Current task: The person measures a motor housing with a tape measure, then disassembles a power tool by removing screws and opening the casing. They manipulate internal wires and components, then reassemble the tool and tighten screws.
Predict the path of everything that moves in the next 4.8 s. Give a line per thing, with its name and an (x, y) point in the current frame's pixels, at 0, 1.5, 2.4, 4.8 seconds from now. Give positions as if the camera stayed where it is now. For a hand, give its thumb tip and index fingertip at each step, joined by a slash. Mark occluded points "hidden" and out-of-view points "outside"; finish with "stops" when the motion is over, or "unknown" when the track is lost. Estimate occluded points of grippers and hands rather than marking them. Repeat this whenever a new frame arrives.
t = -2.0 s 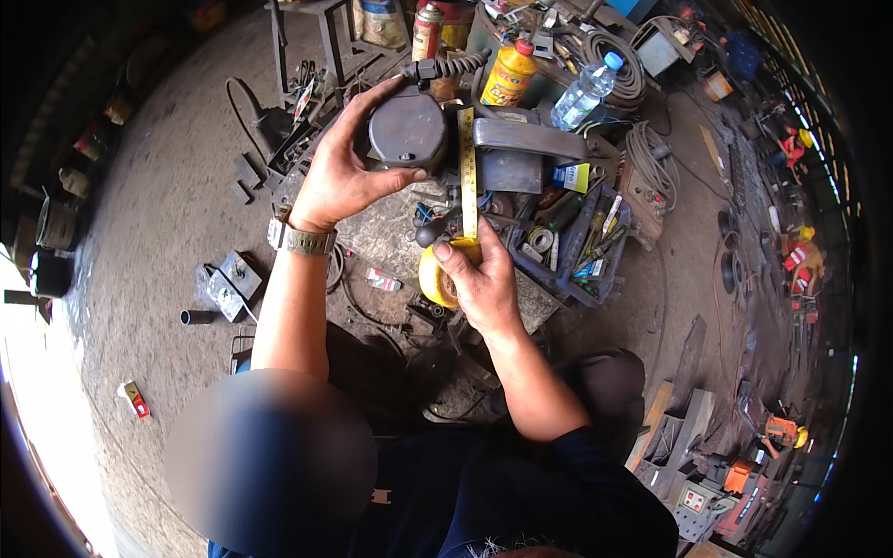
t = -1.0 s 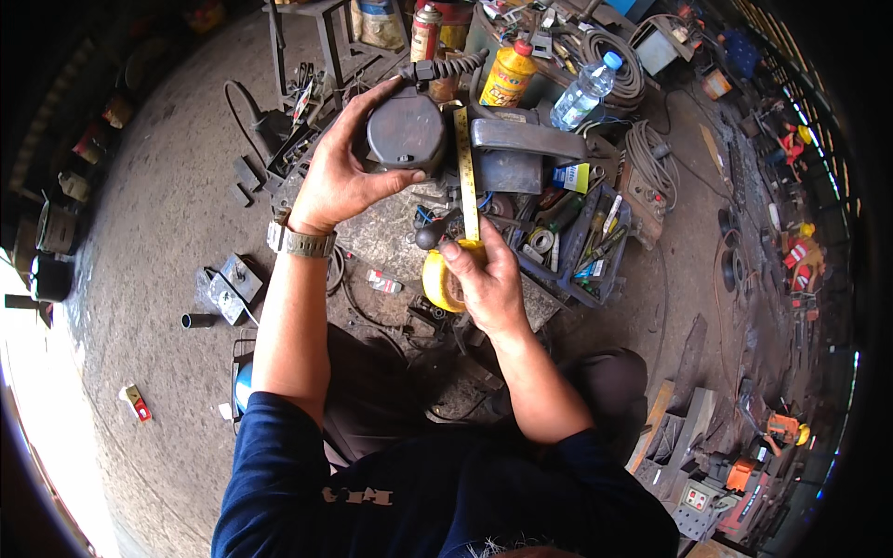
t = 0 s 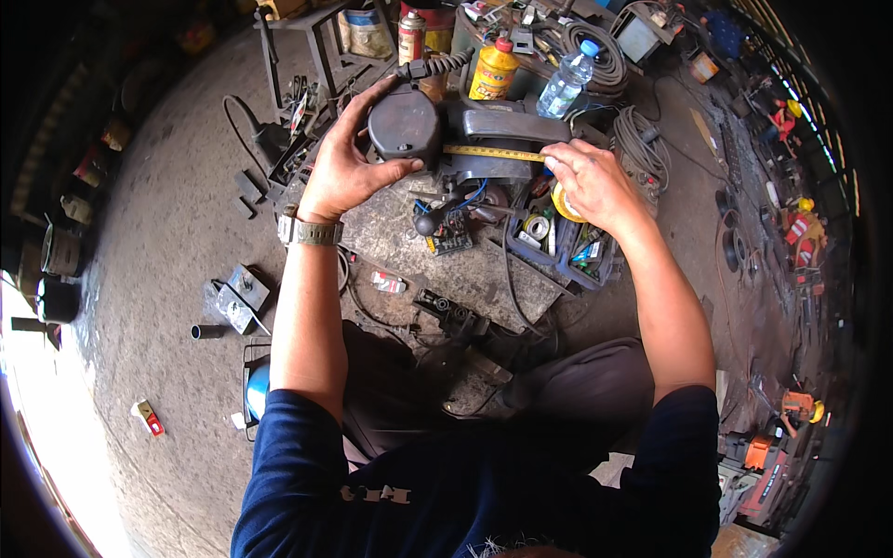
yellow tape measure: (567, 201) (553, 188) (551, 187) (547, 181)
right hand: (553, 162)/(549, 153) (543, 155)/(539, 143) (542, 153)/(538, 141) (539, 147)/(535, 138)

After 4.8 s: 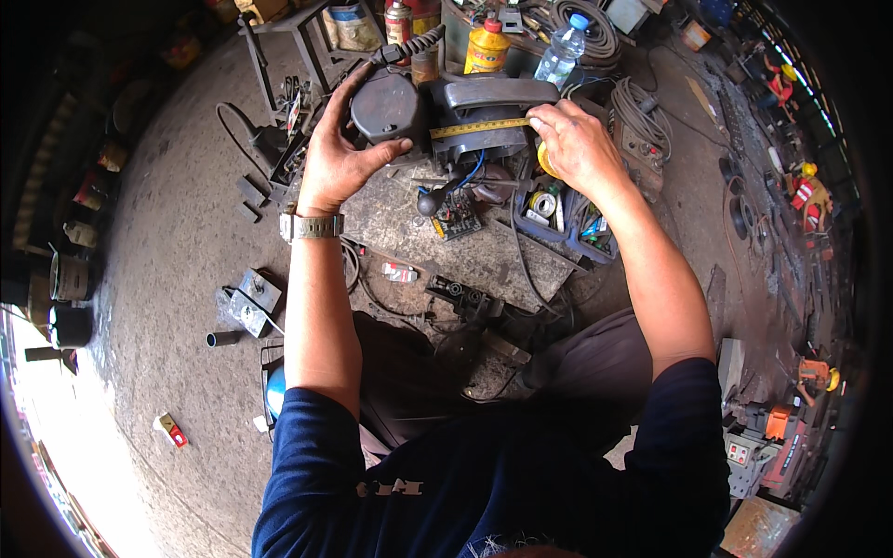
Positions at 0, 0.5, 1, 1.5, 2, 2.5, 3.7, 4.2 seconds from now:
yellow tape measure: (548, 156) (546, 155) (546, 156) (547, 155) (550, 157) (553, 158) (591, 194) (612, 208)
right hand: (537, 122)/(533, 114) (537, 121)/(533, 112) (537, 121)/(533, 110) (537, 119)/(532, 108) (542, 121)/(537, 112) (541, 123)/(536, 113) (591, 157)/(590, 147) (621, 167)/(612, 161)

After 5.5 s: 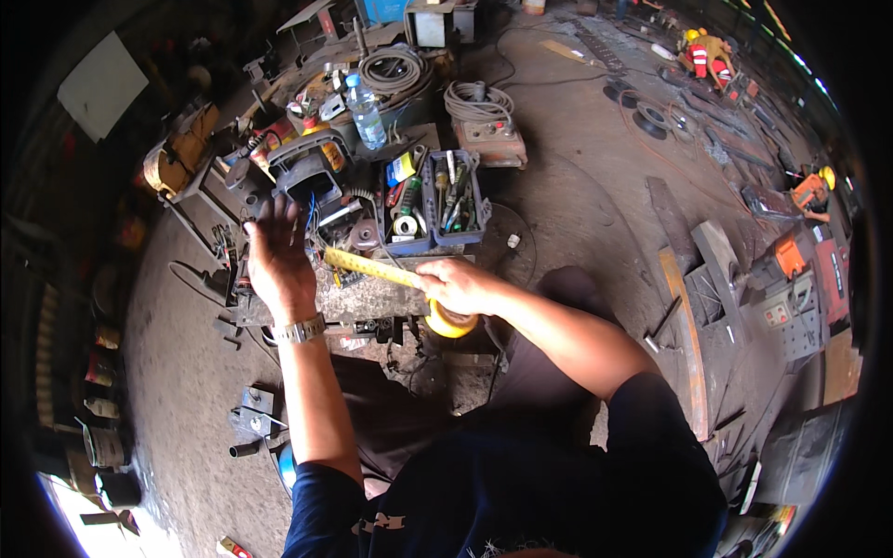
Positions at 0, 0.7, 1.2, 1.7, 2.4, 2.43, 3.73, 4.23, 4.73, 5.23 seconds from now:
yellow tape measure: (451, 315) (496, 373) (727, 273) (764, 457) (769, 239) (770, 220) (681, 64) outside outside outside
left hand: (252, 230)/(280, 204) (450, 325)/(449, 313) (376, 233)/(367, 234) (439, 123)/(423, 133) (510, 101)/(494, 115) (508, 93)/(493, 107) (537, 12)/(528, 21) (513, 33)/(509, 39) (511, 8)/(515, 14) (521, 2)/(520, 8)
right hand: (418, 285)/(420, 288) (471, 357)/(476, 365) (714, 262)/(707, 268) (757, 420)/(752, 432) (761, 220)/(759, 235) (757, 199)/(757, 214) (670, 58)/(671, 62) outside outside outside

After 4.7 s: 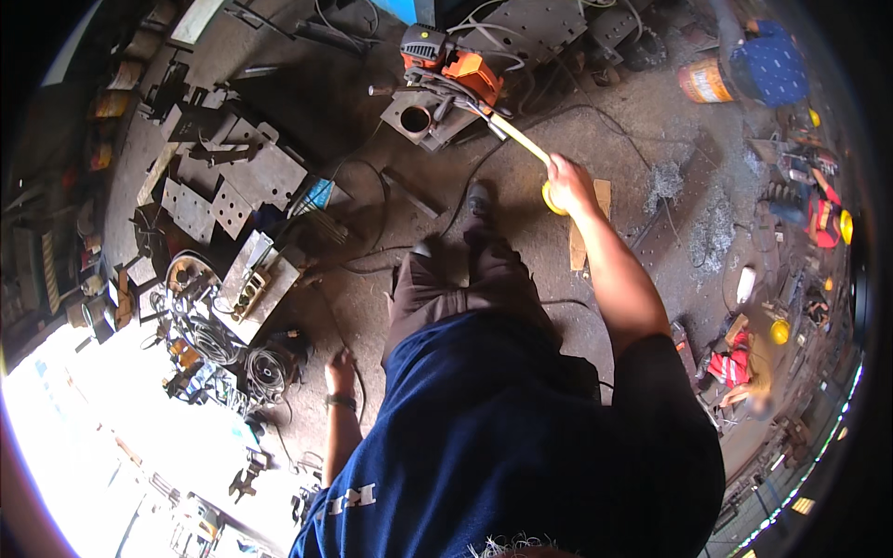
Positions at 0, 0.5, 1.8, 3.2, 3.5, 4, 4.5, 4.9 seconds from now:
yellow tape measure: (554, 197) (539, 133) (528, 124) (531, 125) (530, 125) (536, 128) (590, 62) (543, 36)
left hand: (344, 349)/(350, 350) (394, 332)/(392, 327) (460, 92)/(449, 80) (441, 180)/(432, 162) (437, 204)/(428, 189) (427, 219)/(421, 205) (459, 126)/(450, 109) (453, 96)/(441, 89)
right hand: (548, 160)/(550, 162) (530, 101)/(532, 101) (514, 95)/(516, 95) (519, 96)/(521, 92) (518, 96)/(520, 92) (525, 98)/(525, 94) (566, 36)/(564, 36) (515, 26)/(512, 28)

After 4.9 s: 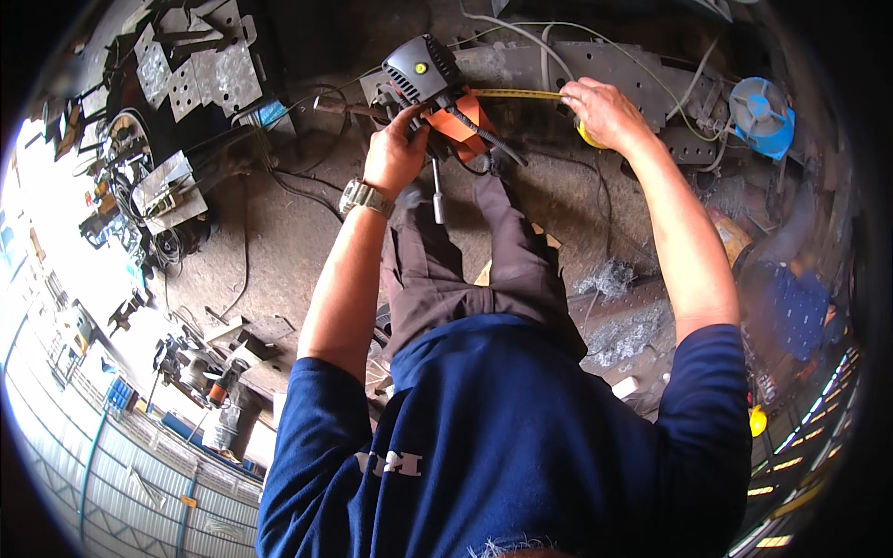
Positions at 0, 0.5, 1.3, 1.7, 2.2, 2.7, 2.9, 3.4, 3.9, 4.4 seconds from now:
yellow tape measure: (590, 133) (585, 143) (593, 107) (596, 112) (589, 114) (560, 96) (559, 95) (555, 92) (552, 87) (549, 85)
left hand: (426, 131)/(422, 110) (436, 129)/(433, 109) (433, 134)/(426, 109) (464, 130)/(461, 122) (470, 122)/(469, 113) (437, 144)/(420, 115) (434, 135)/(425, 107) stops
right hand: (570, 97)/(567, 93) (566, 110)/(563, 104) (571, 75)/(566, 68) (572, 82)/(568, 77) (566, 86)/(561, 79) (532, 74)/(526, 66) (530, 75)/(523, 65) (526, 69)/(520, 61) (524, 67)/(513, 57) (522, 65)/(510, 56)

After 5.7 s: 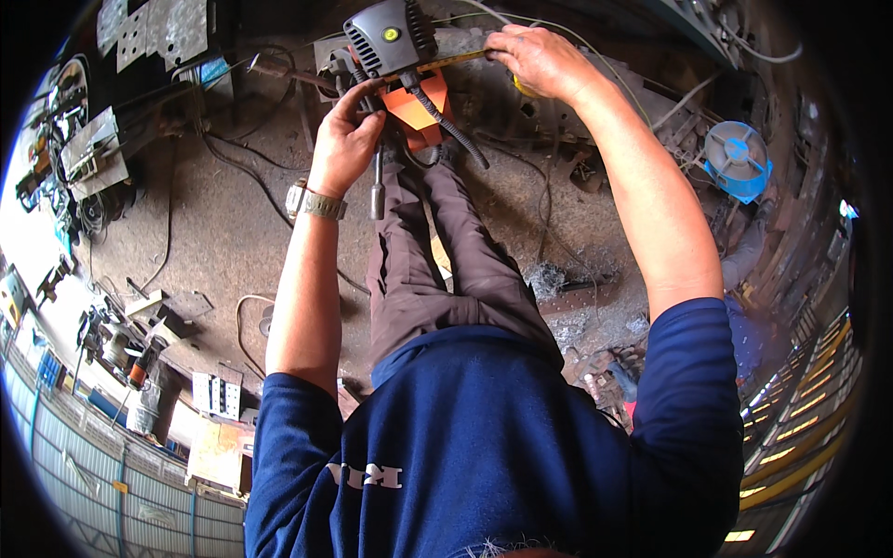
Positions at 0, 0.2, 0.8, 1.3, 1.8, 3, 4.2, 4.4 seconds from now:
yellow tape measure: (525, 84) (527, 84) (527, 85) (587, 156) (594, 268) (589, 252) stops
left hand: (380, 116)/(381, 87) (382, 116)/(381, 86) (384, 117)/(383, 85) (337, 199)/(336, 205) (324, 276)/(327, 285) (342, 213)/(343, 218) (322, 241)/(327, 246) (312, 244)/(317, 248)
right hand: (496, 53)/(489, 43) (498, 52)/(490, 41) (499, 55)/(490, 44) (572, 121)/(568, 111) (578, 237)/(578, 233) (585, 217)/(584, 215) (571, 213)/(574, 208) (574, 220)/(579, 218)

